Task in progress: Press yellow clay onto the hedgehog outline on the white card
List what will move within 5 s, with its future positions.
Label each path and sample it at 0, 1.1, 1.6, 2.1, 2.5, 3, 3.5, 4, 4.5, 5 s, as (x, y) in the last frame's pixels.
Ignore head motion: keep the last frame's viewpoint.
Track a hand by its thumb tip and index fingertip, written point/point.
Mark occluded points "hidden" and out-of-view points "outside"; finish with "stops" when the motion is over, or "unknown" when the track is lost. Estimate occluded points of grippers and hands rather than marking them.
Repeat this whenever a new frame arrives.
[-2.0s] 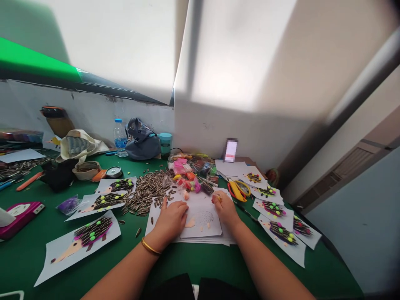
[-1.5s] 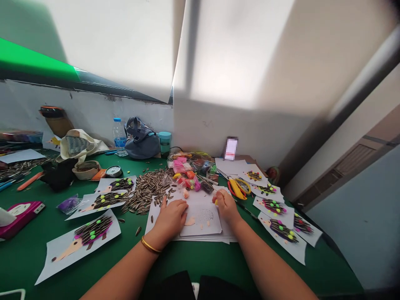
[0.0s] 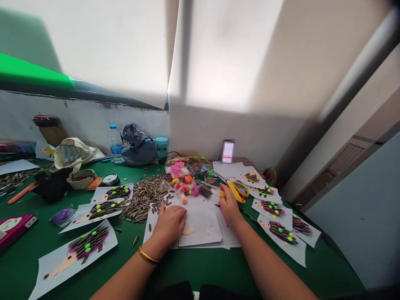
peach clay in plastic wrap: (184, 201) (199, 204) (199, 209) (200, 204) (200, 204) (202, 206) (198, 207) (201, 208) stops
left hand: (183, 217)/(187, 214) (188, 203)/(187, 194) (191, 205)/(188, 207) (191, 207)/(190, 193) (190, 205)/(189, 194) (193, 208)/(189, 199) (189, 202)/(186, 192) (194, 209)/(192, 195) (191, 207)/(188, 194) (195, 211)/(193, 198)
right hand: (222, 196)/(219, 185) (199, 208)/(196, 202) (200, 208)/(195, 202) (204, 205)/(197, 200) (203, 204)/(198, 200) (199, 210)/(200, 200) (196, 211)/(195, 209) (201, 207)/(201, 208) (197, 219)/(197, 201) (197, 213)/(195, 212)

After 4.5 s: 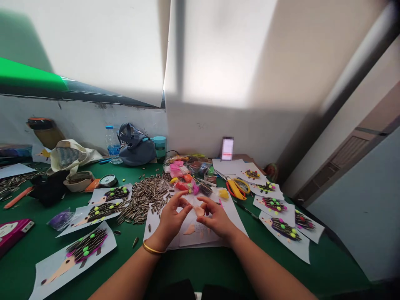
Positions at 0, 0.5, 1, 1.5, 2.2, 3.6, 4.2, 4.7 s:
left hand: (190, 205)/(187, 193) (195, 210)/(192, 196) (189, 203)/(188, 205) (188, 201)/(188, 202) (194, 208)/(193, 213) (196, 210)/(196, 207) (194, 210)/(198, 205) (192, 207)/(197, 201)
right hand: (197, 219)/(197, 199) (197, 212)/(195, 211) (198, 210)/(195, 213) (202, 208)/(200, 215) (200, 214)/(198, 221) (201, 207)/(198, 212) (200, 207)/(197, 213) (199, 208)/(199, 205)

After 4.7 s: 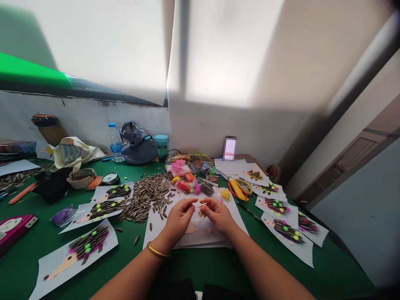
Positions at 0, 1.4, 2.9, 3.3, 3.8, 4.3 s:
peach clay in plastic wrap: (202, 212) (201, 217) (222, 197) (223, 200) (224, 200) hidden
left hand: (193, 207)/(199, 201) (200, 209)/(197, 211) (193, 206)/(193, 200) (193, 209)/(195, 205) (193, 211)/(196, 209) (191, 213)/(195, 210)
right hand: (201, 208)/(201, 205) (200, 212)/(202, 213) (225, 191)/(224, 192) (232, 193)/(231, 189) (229, 194)/(231, 195) (221, 194)/(220, 198)

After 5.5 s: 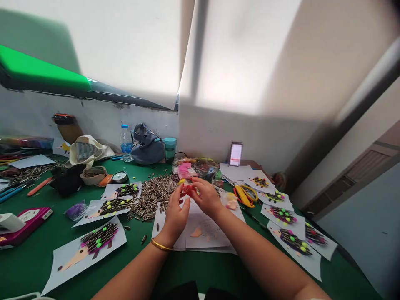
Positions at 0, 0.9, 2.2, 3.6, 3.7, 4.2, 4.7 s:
red clay in plastic wrap: (188, 190) (200, 202) (203, 205) (205, 200) stops
black clay in plastic wrap: (214, 193) (214, 193) (214, 193) (211, 192) (212, 194) (213, 191) (208, 205)
left hand: (187, 198)/(183, 185) (200, 207)/(203, 202) (201, 206)/(201, 201) (198, 212)/(200, 206) (198, 216)/(202, 209) (197, 214)/(201, 206) (198, 206)/(200, 203)
right hand: (192, 190)/(190, 188) (204, 203)/(199, 196) (204, 207)/(198, 201) (216, 195)/(213, 196) (218, 195)/(216, 194) (213, 192)/(212, 186) (208, 211)/(204, 200)

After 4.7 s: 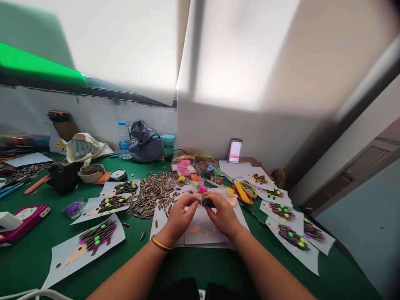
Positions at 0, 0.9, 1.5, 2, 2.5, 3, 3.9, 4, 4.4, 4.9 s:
black clay in plastic wrap: (207, 202) (207, 208) (205, 209) (205, 209) (205, 208) (205, 208) (208, 207) (207, 208) (222, 201) (220, 200)
left hand: (197, 203)/(199, 200) (202, 209)/(202, 207) (199, 207)/(198, 210) (197, 203)/(196, 209) (196, 202)/(199, 201) (198, 203)/(197, 206) (200, 206)/(204, 204) (200, 207)/(204, 205) (192, 197)/(191, 206) (200, 206)/(196, 209)
right hand: (207, 207)/(203, 197) (202, 212)/(198, 205) (202, 212)/(198, 203) (203, 212)/(199, 203) (204, 211)/(200, 202) (204, 212)/(200, 203) (204, 211)/(201, 202) (204, 211)/(200, 203) (217, 202)/(215, 196) (216, 202)/(214, 197)

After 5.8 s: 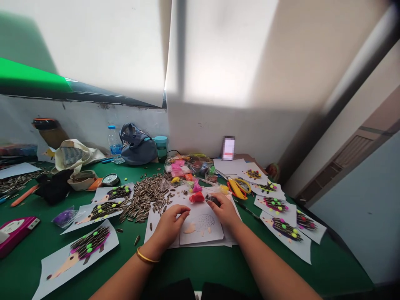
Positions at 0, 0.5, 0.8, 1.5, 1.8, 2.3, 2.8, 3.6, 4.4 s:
left hand: (187, 212)/(190, 211) (188, 212)/(189, 214) (190, 216)/(187, 218) (190, 219)/(192, 220) (189, 223)/(192, 224) (191, 223)/(194, 225) (186, 224)/(196, 223) (192, 219)/(194, 222) (192, 221)/(194, 222)

